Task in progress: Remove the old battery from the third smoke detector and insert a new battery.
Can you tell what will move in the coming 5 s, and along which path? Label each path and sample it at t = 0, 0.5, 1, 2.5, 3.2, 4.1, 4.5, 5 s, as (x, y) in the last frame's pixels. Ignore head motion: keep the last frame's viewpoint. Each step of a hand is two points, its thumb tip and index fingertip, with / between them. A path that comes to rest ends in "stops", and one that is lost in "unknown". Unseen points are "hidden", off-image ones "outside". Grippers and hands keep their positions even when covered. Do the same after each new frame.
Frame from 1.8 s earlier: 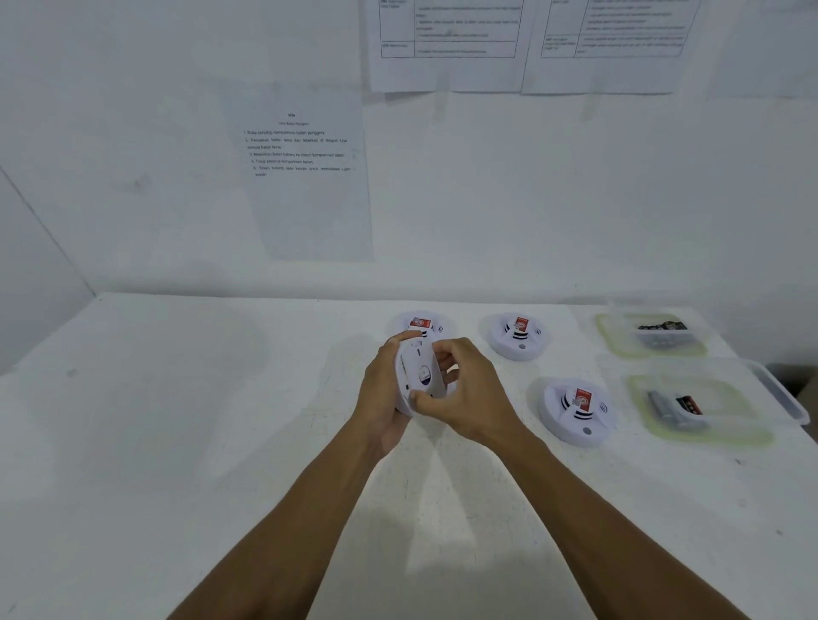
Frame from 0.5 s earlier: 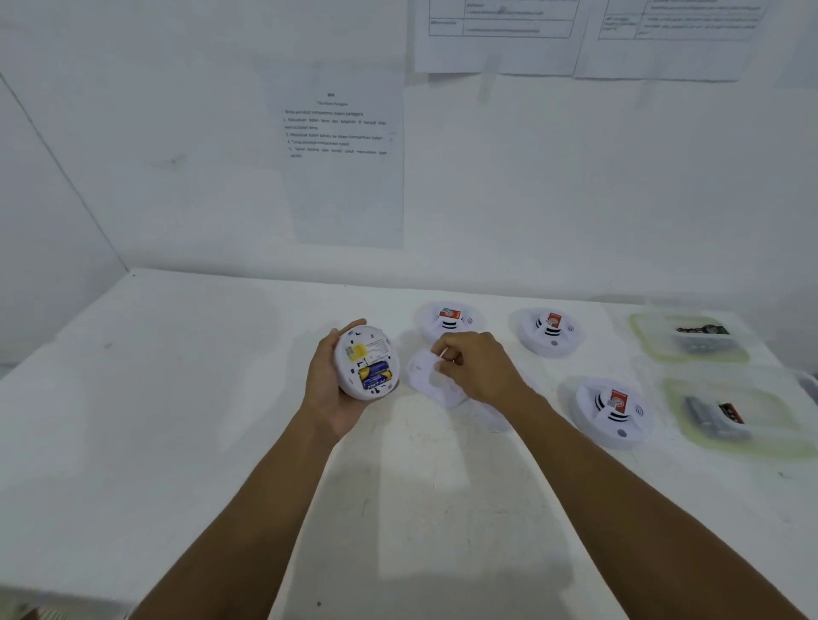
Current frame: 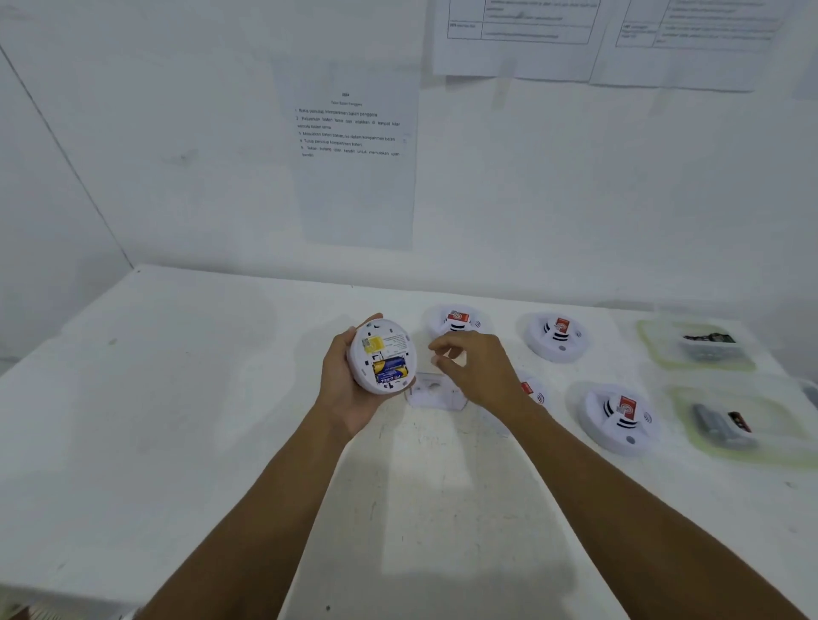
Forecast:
white round smoke detector: (382, 357) (451, 350) (553, 358) (714, 367) (731, 370) (712, 363) (684, 342) (668, 333)
blue and yellow battery: (389, 364) (460, 361) (568, 376) hidden hidden (759, 424) stops
blue and yellow battery: (392, 375) (465, 371) hidden (729, 391) (753, 391) (771, 427) stops
left hand: (361, 332)/(387, 321) (434, 326)/(459, 311) (537, 329)/(559, 319) (693, 339)/(715, 323) (711, 338)/(739, 331) (691, 330)/(720, 323) (665, 310)/(685, 303) (654, 302)/(667, 298)
right hand: (435, 357)/(431, 348) (448, 372)/(460, 342) (565, 384)/(557, 362) (767, 395)/(760, 392) (771, 375)/(777, 383) (769, 385)/(768, 387) (728, 324)/(722, 320) (685, 342)/(682, 332)

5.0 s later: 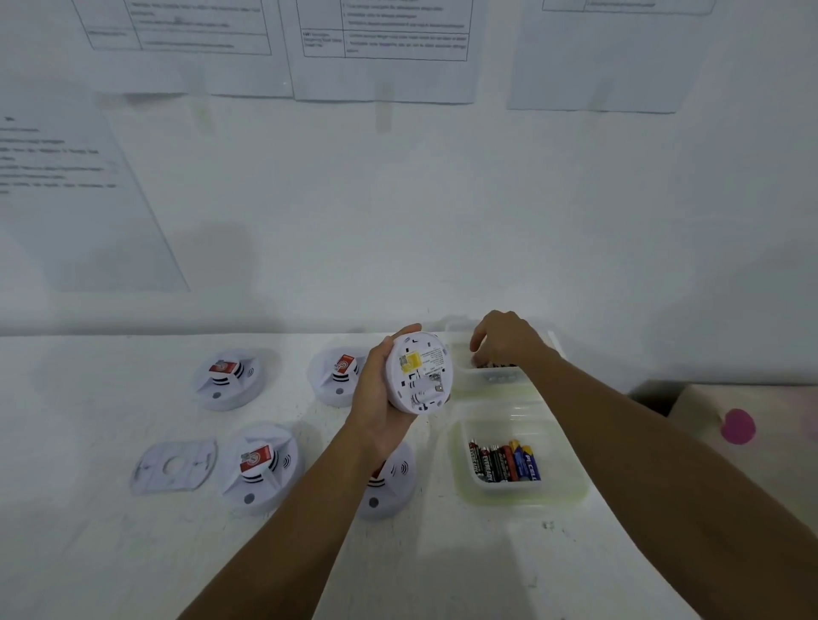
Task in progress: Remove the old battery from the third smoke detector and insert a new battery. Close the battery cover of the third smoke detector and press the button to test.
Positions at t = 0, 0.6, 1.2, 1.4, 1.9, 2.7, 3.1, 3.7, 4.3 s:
white round smoke detector: (419, 372) (424, 364) (423, 359) (418, 357) (417, 354) (433, 407) (325, 426) (26, 443) (61, 435)
white flat battery cover: (174, 467) (174, 467) (174, 467) (174, 467) (174, 467) (174, 467) (174, 467) (170, 468) (140, 442)
black battery: hidden (440, 380) (432, 379) (428, 377) (427, 374) hidden hidden (36, 472) (70, 459)
black battery: hidden hidden hidden (497, 358) (481, 348) (446, 418) (329, 441) (35, 456) (69, 445)
left hand: (398, 341)/(423, 331) (394, 336)/(423, 323) (393, 333)/(420, 322) (391, 330)/(416, 320) (390, 328)/(416, 318) (412, 377)/(436, 358) (290, 391)/(329, 375) outside/(42, 390) (22, 403)/(70, 388)
right hand: (476, 368)/(475, 357) (456, 369)/(461, 374) (499, 344)/(495, 341) (497, 356)/(494, 349) (479, 335)/(474, 331) (425, 436)/(460, 387) (314, 447)/(367, 384) (147, 493)/(157, 435) (111, 436)/(111, 400)

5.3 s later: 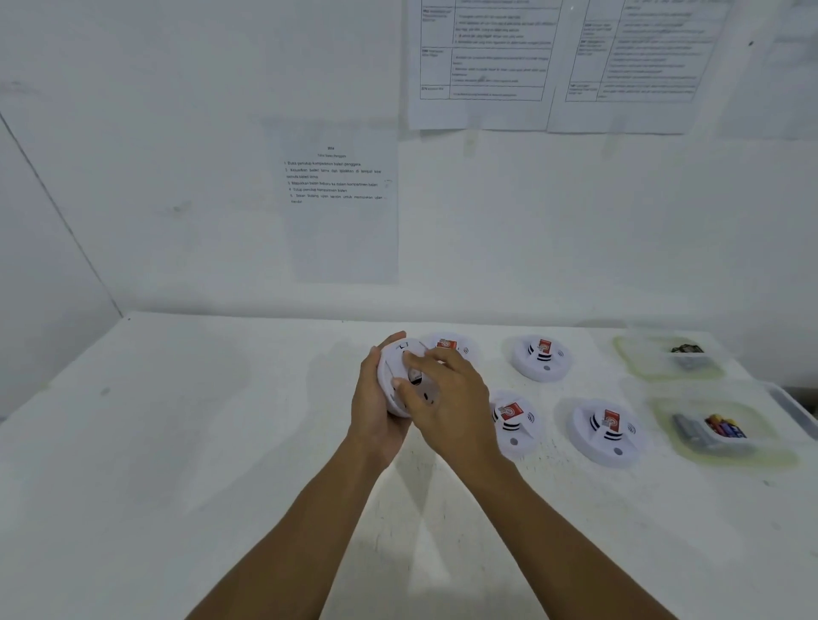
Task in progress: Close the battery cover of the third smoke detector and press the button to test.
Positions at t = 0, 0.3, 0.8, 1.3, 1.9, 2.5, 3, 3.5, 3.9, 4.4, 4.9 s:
white round smoke detector: (404, 375) (402, 380) (395, 383) (415, 399) (415, 418) (414, 427) stops
left hand: (381, 351)/(409, 341) (386, 355)/(402, 344) (368, 338)/(410, 338) (406, 400)/(400, 372) (406, 424)/(401, 393) (399, 434)/(395, 402) stops
right hand: (400, 376)/(408, 356) (398, 377)/(404, 359) (397, 363)/(417, 344) (418, 411)/(430, 376) (412, 435)/(429, 394) (414, 445)/(429, 403) (429, 435)/(432, 404) stops

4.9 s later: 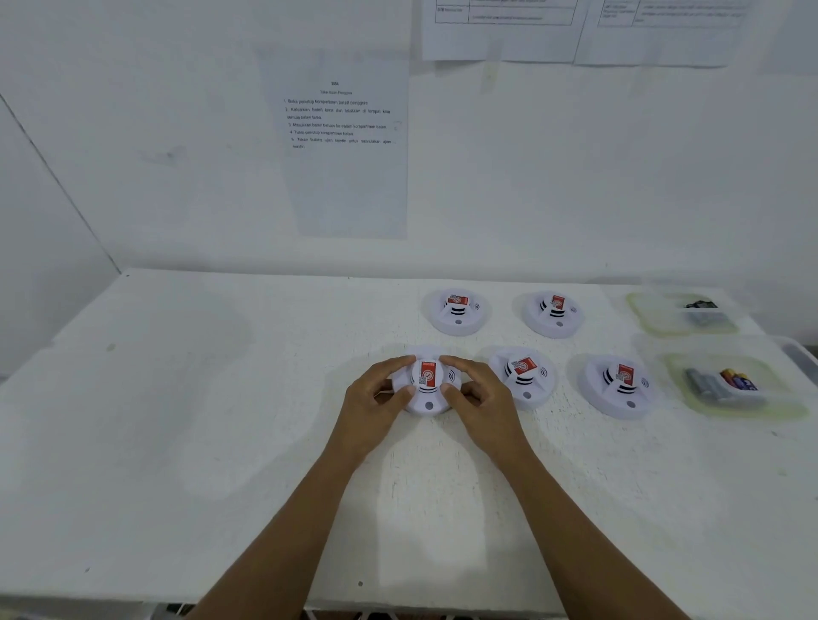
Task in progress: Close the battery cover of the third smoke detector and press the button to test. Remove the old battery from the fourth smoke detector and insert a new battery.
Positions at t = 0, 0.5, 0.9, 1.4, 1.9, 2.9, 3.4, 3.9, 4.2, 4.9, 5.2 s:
white round smoke detector: (458, 311) (458, 311) (458, 311) (458, 311) (458, 311) (477, 288) (476, 281) (419, 278) (418, 286) (441, 292) (442, 301)
white flat battery cover: hidden hidden hidden hidden hidden hidden (476, 282) (476, 297) (475, 318) stops
blue and yellow battery: hidden hidden hidden hidden hidden hidden hidden (426, 285) (425, 293) (451, 302) (454, 316)
blue and yellow battery: hidden hidden hidden hidden hidden hidden hidden (425, 299) (426, 307) (455, 313) (505, 327)
left hand: (410, 387)/(407, 358) (411, 387)/(408, 358) (412, 388)/(409, 355) (412, 389)/(408, 355) (416, 386)/(405, 364) (486, 277)/(489, 261) (463, 254)/(476, 251) (404, 252)/(421, 248) (396, 262)/(419, 254) (418, 274)/(440, 257) (422, 279)/(443, 263)
right hand: (446, 385)/(447, 357) (445, 385)/(446, 358) (443, 387)/(446, 358) (440, 388)/(441, 360) (439, 382)/(441, 370) (510, 303)/(499, 296) (474, 293)/(488, 264) (497, 285)/(490, 290) (490, 290)/(482, 293) (437, 311)/(459, 289) (451, 323)/(446, 310)

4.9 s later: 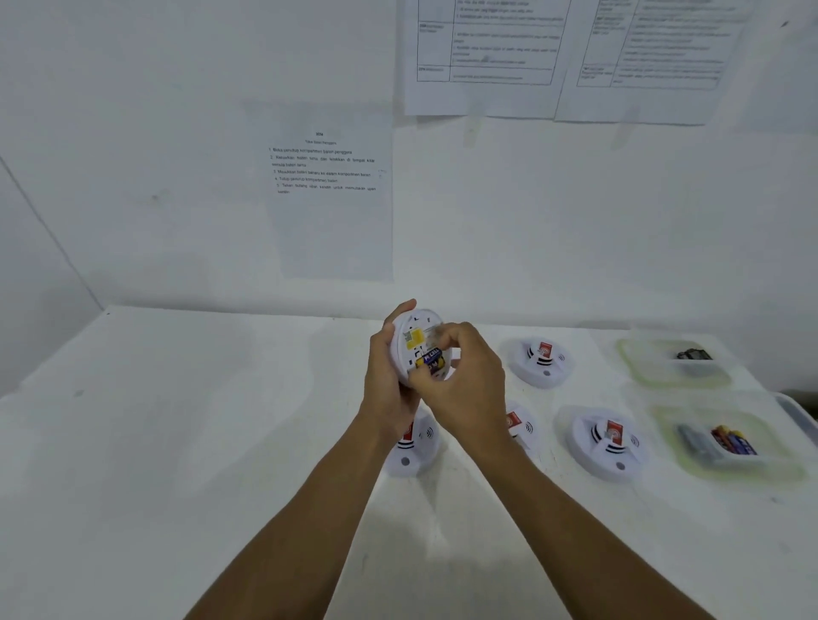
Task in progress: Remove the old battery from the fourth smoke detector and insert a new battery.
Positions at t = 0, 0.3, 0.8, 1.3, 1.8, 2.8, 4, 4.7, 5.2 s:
white round smoke detector: (419, 346) (421, 355) (584, 391) (700, 407) (722, 394) (727, 383) (675, 341) (656, 335) (683, 332)
blue and yellow battery: (429, 358) (430, 374) (659, 403) (760, 436) (755, 445) stops
blue and yellow battery: (436, 366) (489, 382) (585, 411) (690, 426) (709, 414) (770, 399) (774, 442) stops
left hand: (396, 327)/(420, 309) (399, 333)/(423, 315) (563, 362)/(581, 346) (685, 375)/(682, 358) (705, 366)/(704, 347) (698, 355)/(712, 339) (652, 318)/(662, 305) (630, 312)/(646, 299) (667, 307)/(669, 294)
right hand: (414, 368)/(436, 345) (427, 382)/(423, 366) (672, 391)/(668, 389) (757, 413)/(767, 419) (785, 403)/(782, 405) (804, 396)/(809, 390) (701, 349)/(695, 345) (682, 345)/(679, 339) (700, 337)/(702, 341)

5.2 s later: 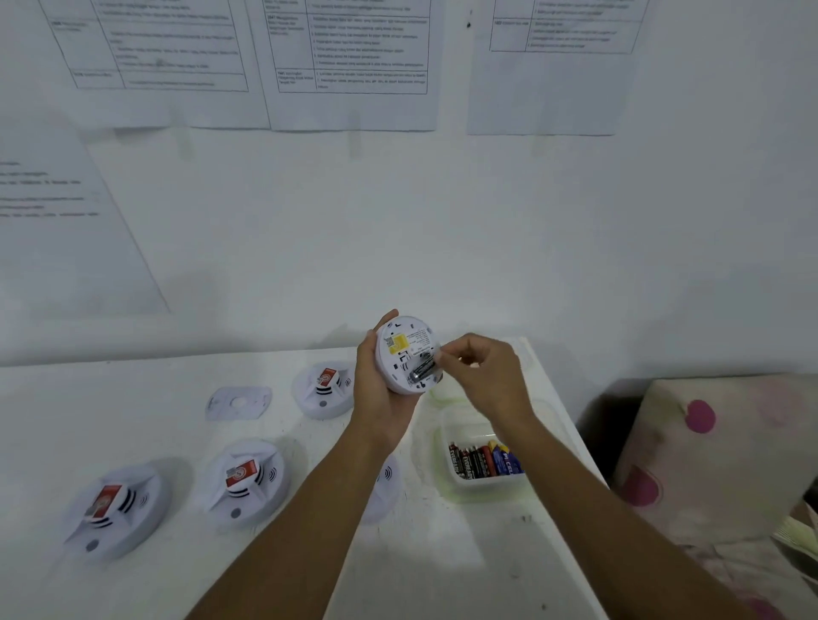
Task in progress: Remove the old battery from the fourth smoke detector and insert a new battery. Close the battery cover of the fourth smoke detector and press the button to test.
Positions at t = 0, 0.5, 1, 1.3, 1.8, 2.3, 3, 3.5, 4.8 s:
white round smoke detector: (409, 354) (404, 346) (404, 343) (402, 341) (416, 361) (411, 390) (263, 378) (130, 378) (189, 378)
white flat battery cover: (239, 403) (239, 403) (239, 403) (239, 403) (239, 403) (239, 403) (239, 403) (245, 400) (211, 375)
black battery: (424, 368) (415, 365) (413, 362) (412, 360) (427, 383) (366, 391) (274, 403) (142, 399) hidden
black battery: hidden hidden (477, 362) (469, 350) (433, 364) (424, 403) (271, 390) (140, 387) hidden
left hand: (387, 329)/(406, 312) (379, 319)/(402, 307) (376, 321)/(399, 308) (376, 319)/(397, 306) (388, 333)/(412, 317) (385, 361)/(409, 343) (230, 354)/(262, 336) (92, 355)/(130, 339) (151, 354)/(194, 338)
right hand: (438, 355)/(441, 359) (469, 348)/(461, 341) (479, 366)/(476, 357) (467, 348)/(463, 339) (438, 373)/(442, 360) (429, 406)/(430, 393) (286, 386)/(314, 348) (220, 423)/(224, 379) (152, 395)/(173, 357)

